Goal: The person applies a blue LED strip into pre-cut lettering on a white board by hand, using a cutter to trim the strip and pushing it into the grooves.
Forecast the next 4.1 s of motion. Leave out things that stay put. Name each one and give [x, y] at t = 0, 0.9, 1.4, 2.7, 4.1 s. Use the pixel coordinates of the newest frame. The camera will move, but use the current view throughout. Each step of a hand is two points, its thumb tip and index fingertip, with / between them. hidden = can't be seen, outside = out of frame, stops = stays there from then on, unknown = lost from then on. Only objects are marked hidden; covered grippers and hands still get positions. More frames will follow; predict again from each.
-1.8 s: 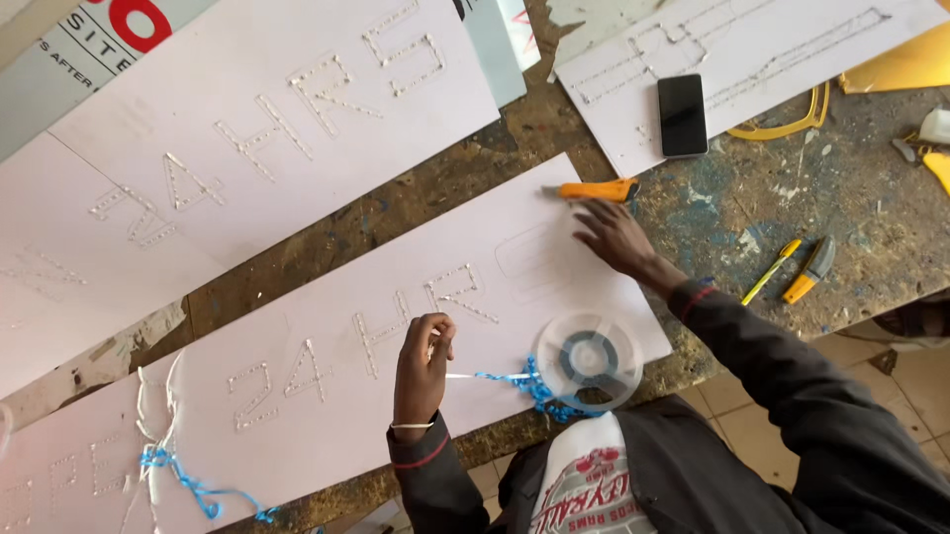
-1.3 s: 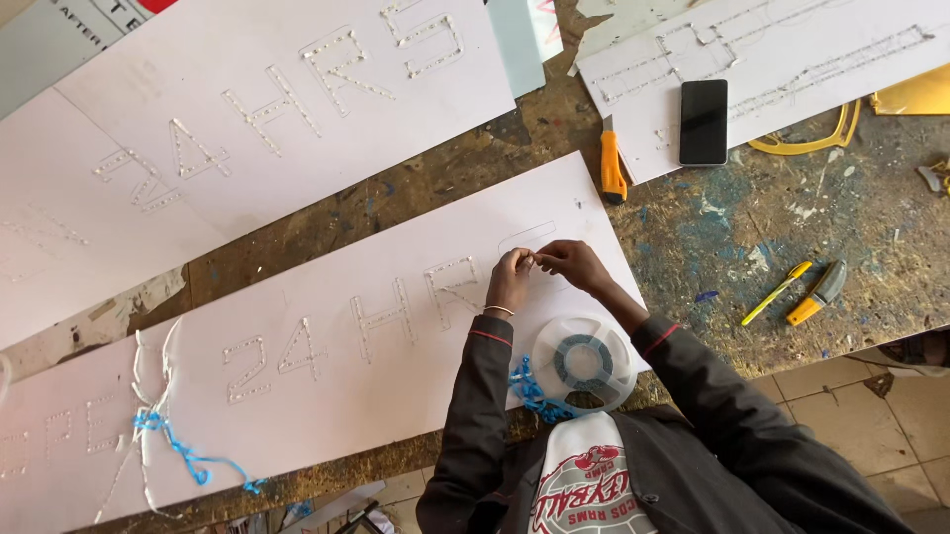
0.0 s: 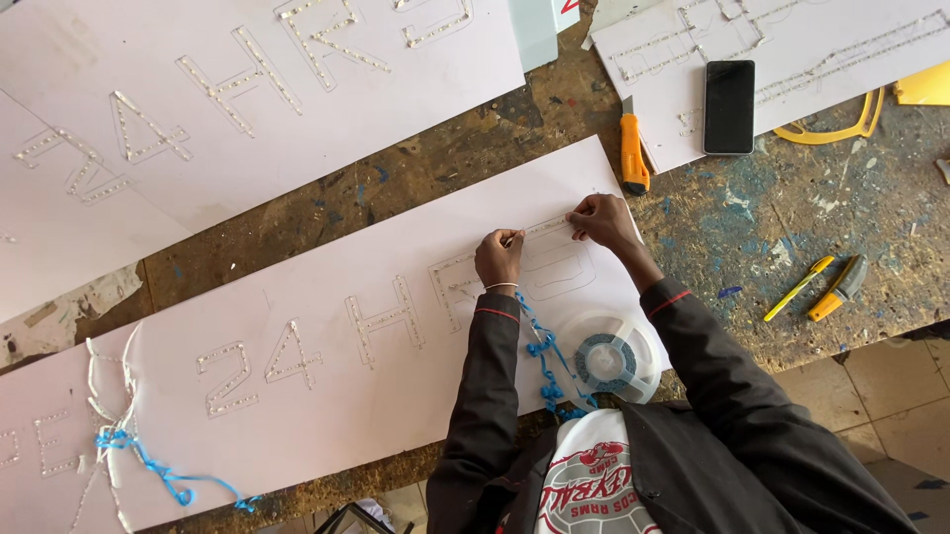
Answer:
white LED strip: [546, 227] [542, 230] [532, 233] [515, 252] [517, 250]
left hand: [522, 233]/[518, 236] [518, 239]/[515, 240] [512, 238]/[507, 240] [529, 321]/[526, 323] [515, 237]/[511, 238]
right hand: [567, 220]/[571, 221] [563, 223]/[566, 215] [527, 258]/[528, 238] [516, 256]/[509, 267] [517, 256]/[513, 278]

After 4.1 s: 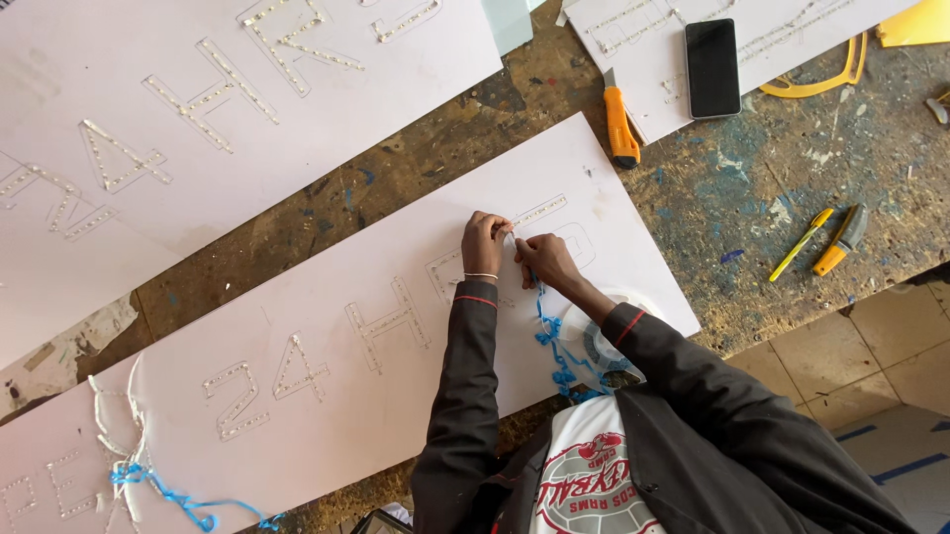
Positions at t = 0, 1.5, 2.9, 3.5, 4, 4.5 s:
white LED strip: [515, 236] [528, 260] [531, 263] [529, 263] [533, 267] [542, 255]
left hand: [512, 223]/[508, 225] [514, 230]/[510, 230] [526, 251]/[526, 251] stops
right hand: [516, 242]/[515, 265] [553, 291]/[558, 312] [535, 275]/[540, 280] [534, 276]/[540, 281] [541, 275]/[542, 283] [561, 258]/[562, 262]

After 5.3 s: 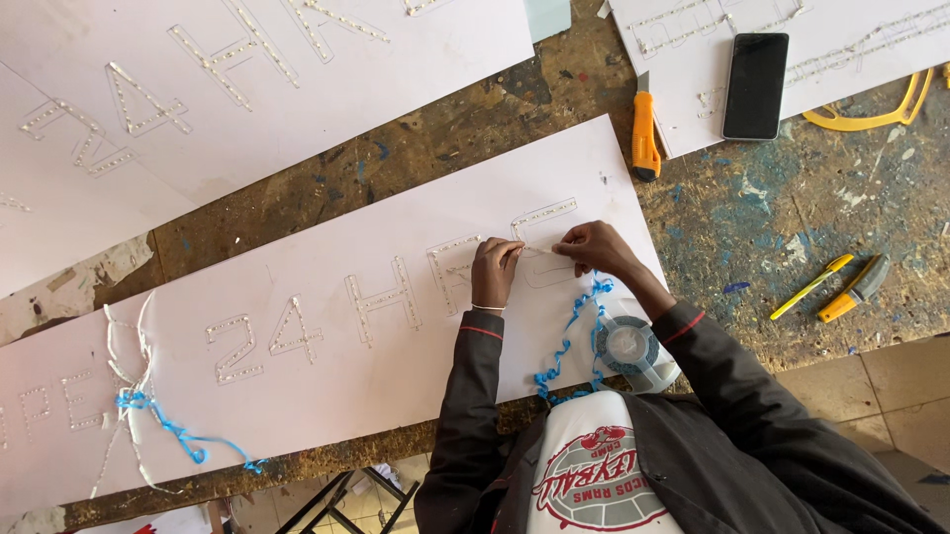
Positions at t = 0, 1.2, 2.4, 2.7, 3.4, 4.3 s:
white LED strip: [537, 251] [537, 263] [547, 245] [546, 244] [555, 244] [584, 244]
left hand: [520, 251]/[525, 244] [525, 254]/[526, 253] [534, 251]/[526, 249] [530, 248]/[512, 241] [531, 250]/[523, 251] [576, 263]/[562, 242]
right hand: [559, 249]/[561, 251] [550, 275]/[552, 277] [563, 241]/[570, 242] [563, 240]/[570, 241] [578, 236]/[586, 233] [597, 241]/[606, 243]

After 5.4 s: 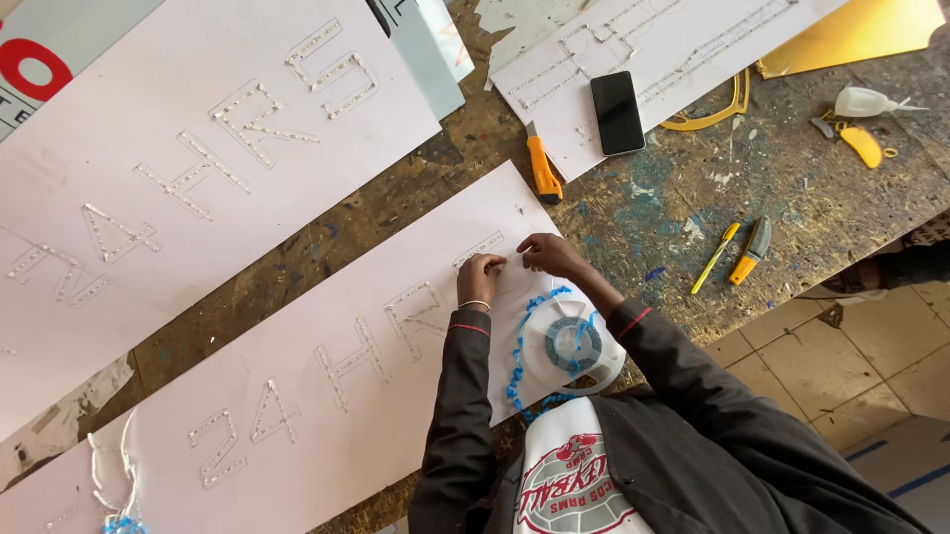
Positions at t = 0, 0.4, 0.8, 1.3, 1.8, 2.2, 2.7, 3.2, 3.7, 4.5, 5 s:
left hand: [506, 266]/[506, 261] [504, 264]/[500, 256] [506, 258]/[506, 256] [515, 261]/[513, 256] [511, 258]/[514, 257] [513, 261]/[510, 262] [512, 262]/[509, 260] [509, 258]/[506, 257] [511, 256]/[504, 259] [515, 271]/[503, 266] [552, 347]/[535, 327]
right hand: [524, 260]/[518, 253] [516, 254]/[520, 252] [516, 256]/[520, 254] [512, 253]/[517, 254] [520, 267]/[513, 261] [517, 279]/[514, 274] [516, 283]/[522, 280] [519, 287]/[525, 287] [522, 287]/[528, 289] [536, 287]/[536, 281] [572, 307]/[577, 288]

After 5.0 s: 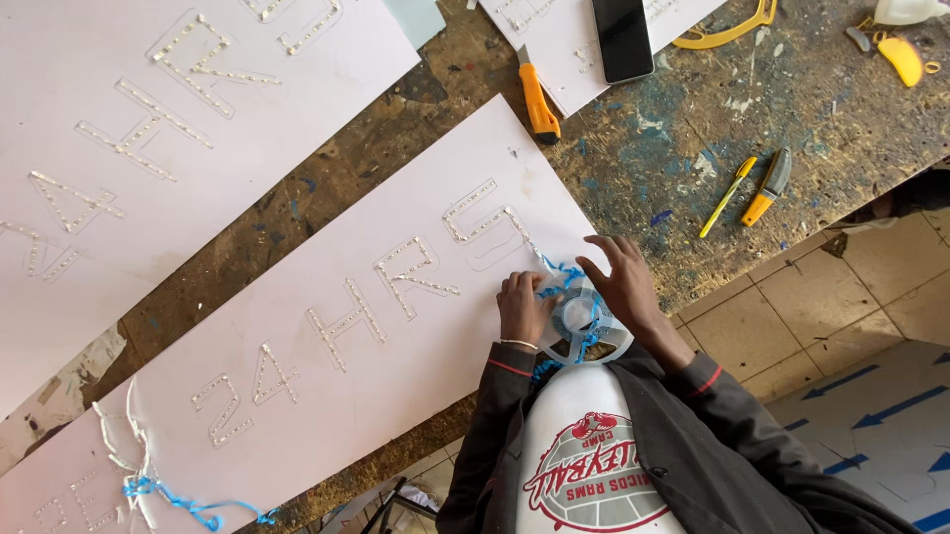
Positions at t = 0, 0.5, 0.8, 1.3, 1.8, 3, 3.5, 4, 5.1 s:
clear plastic LED strip reel: [582, 316] [494, 328] [513, 340] [502, 350] [394, 365] stops
white LED strip: [518, 227] [518, 227] [518, 227] [518, 227] [518, 227] [498, 269] [489, 262] stops
curly blue backing tape: [564, 282] [535, 294] [537, 299] [542, 329] [492, 337] [507, 324] [496, 321] [494, 316] [488, 320]
left hand: [559, 300]/[540, 281] [479, 290]/[492, 279] [525, 284]/[516, 277] [492, 310]/[487, 302] [402, 392]/[384, 389] [503, 280]/[499, 278] [477, 268]/[475, 268] stops
right hand: [580, 260]/[585, 240] [546, 299]/[543, 295] [538, 267]/[543, 260] [568, 342]/[571, 337] [560, 328]/[569, 325] [525, 234]/[515, 238] [521, 239]/[522, 235] stops

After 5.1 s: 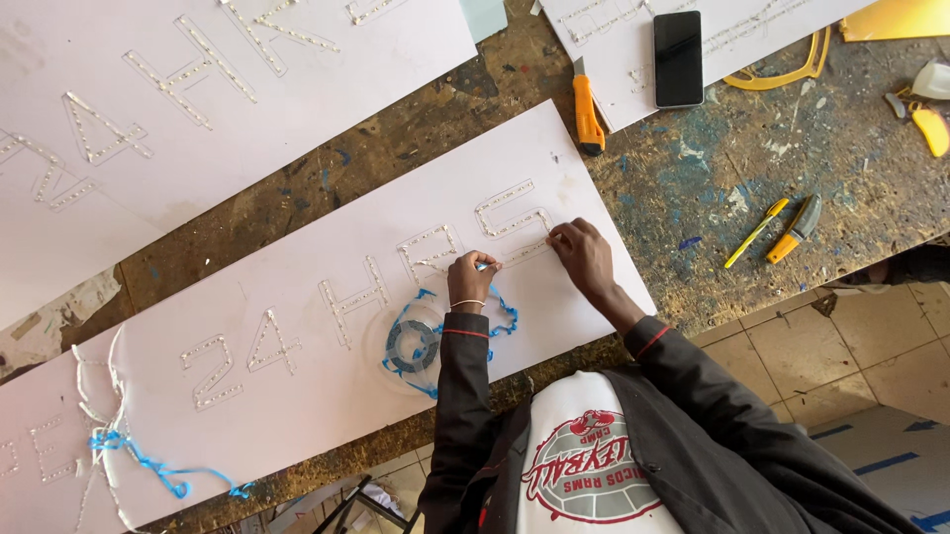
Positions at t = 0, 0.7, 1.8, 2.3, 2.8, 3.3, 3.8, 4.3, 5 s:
white LED strip: [525, 251] [518, 256] [482, 268] [496, 262] [495, 260] [502, 254] [501, 259] [496, 260] [489, 260]
curly blue backing tape: [505, 314] [494, 331] [448, 339] [452, 320] stops
left hand: [500, 265]/[495, 263] [495, 264]/[489, 267] [439, 272]/[440, 274] [490, 262]/[491, 266] [481, 256]/[479, 258] [498, 247]/[495, 248] [491, 251]/[485, 254] [490, 255]/[483, 256] [481, 261]/[489, 241]
right hand: [549, 240]/[551, 234] [514, 277]/[545, 245] [499, 269]/[500, 262] [504, 267]/[504, 257] [501, 261]/[509, 261] [497, 259]/[507, 259] [509, 273]/[512, 252] [485, 290]/[503, 256] [487, 280]/[495, 265]

